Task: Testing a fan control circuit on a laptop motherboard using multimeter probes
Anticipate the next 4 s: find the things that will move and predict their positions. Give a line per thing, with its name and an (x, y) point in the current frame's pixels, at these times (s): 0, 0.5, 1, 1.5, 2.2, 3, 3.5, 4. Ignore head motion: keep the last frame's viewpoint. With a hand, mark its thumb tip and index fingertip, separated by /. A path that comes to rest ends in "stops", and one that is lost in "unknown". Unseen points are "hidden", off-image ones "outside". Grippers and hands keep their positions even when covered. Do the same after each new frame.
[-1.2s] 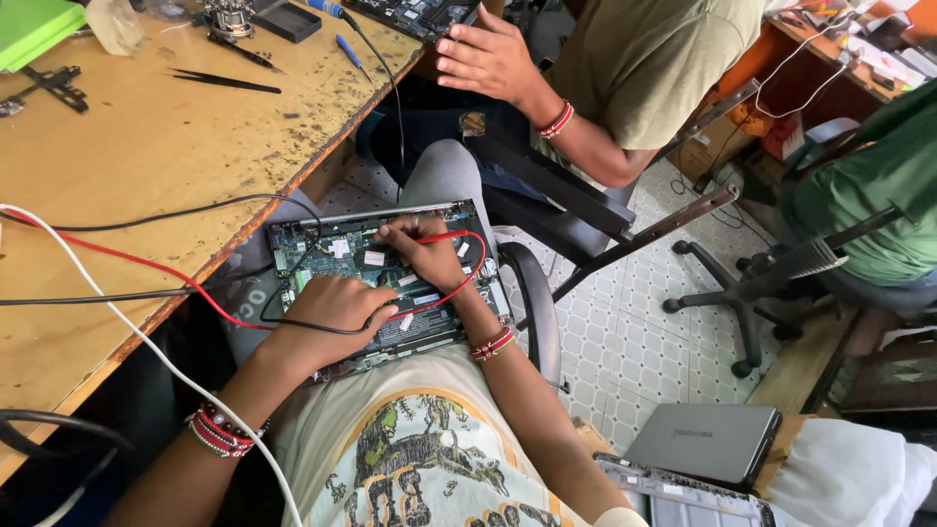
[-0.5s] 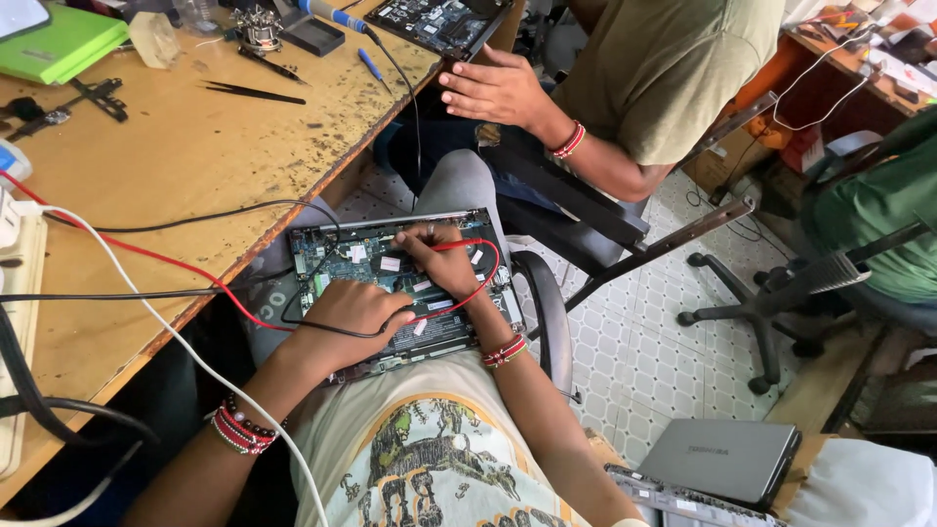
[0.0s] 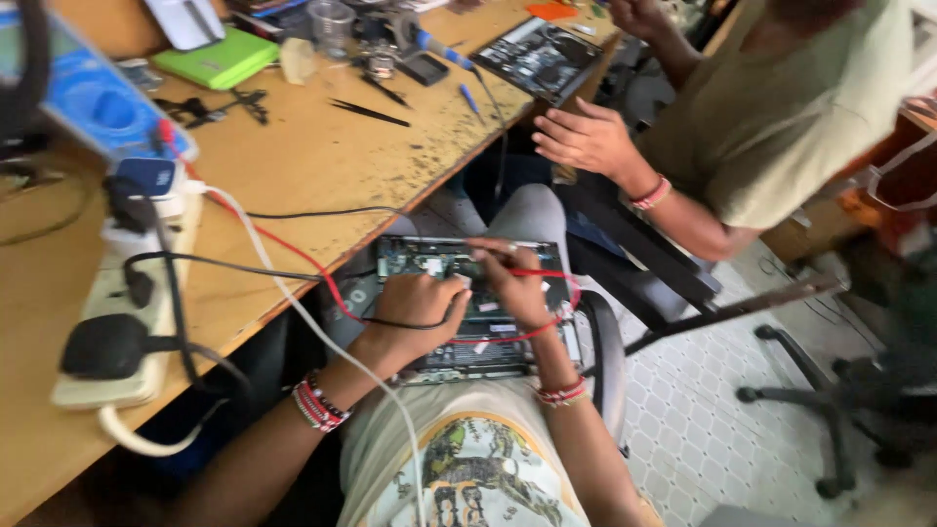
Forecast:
red multimeter probe: (505, 265) (485, 265) (486, 266) (469, 282) (459, 267) (465, 265) stops
black multimeter probe: (452, 300) (442, 288) (453, 288) (458, 267) (446, 252) stops
left hand: (467, 293)/(452, 301) (455, 286)/(450, 276) (476, 290)/(479, 259) (476, 288)/(475, 281) (460, 268)/(467, 264) (463, 270)/(470, 260) stops
right hand: (477, 252)/(468, 238) (469, 253)/(460, 247) (469, 264)/(465, 252) (456, 281)/(469, 282) (454, 270)/(456, 261) (454, 262)/(457, 257) (461, 254)/(459, 252) (461, 257)/(455, 250)

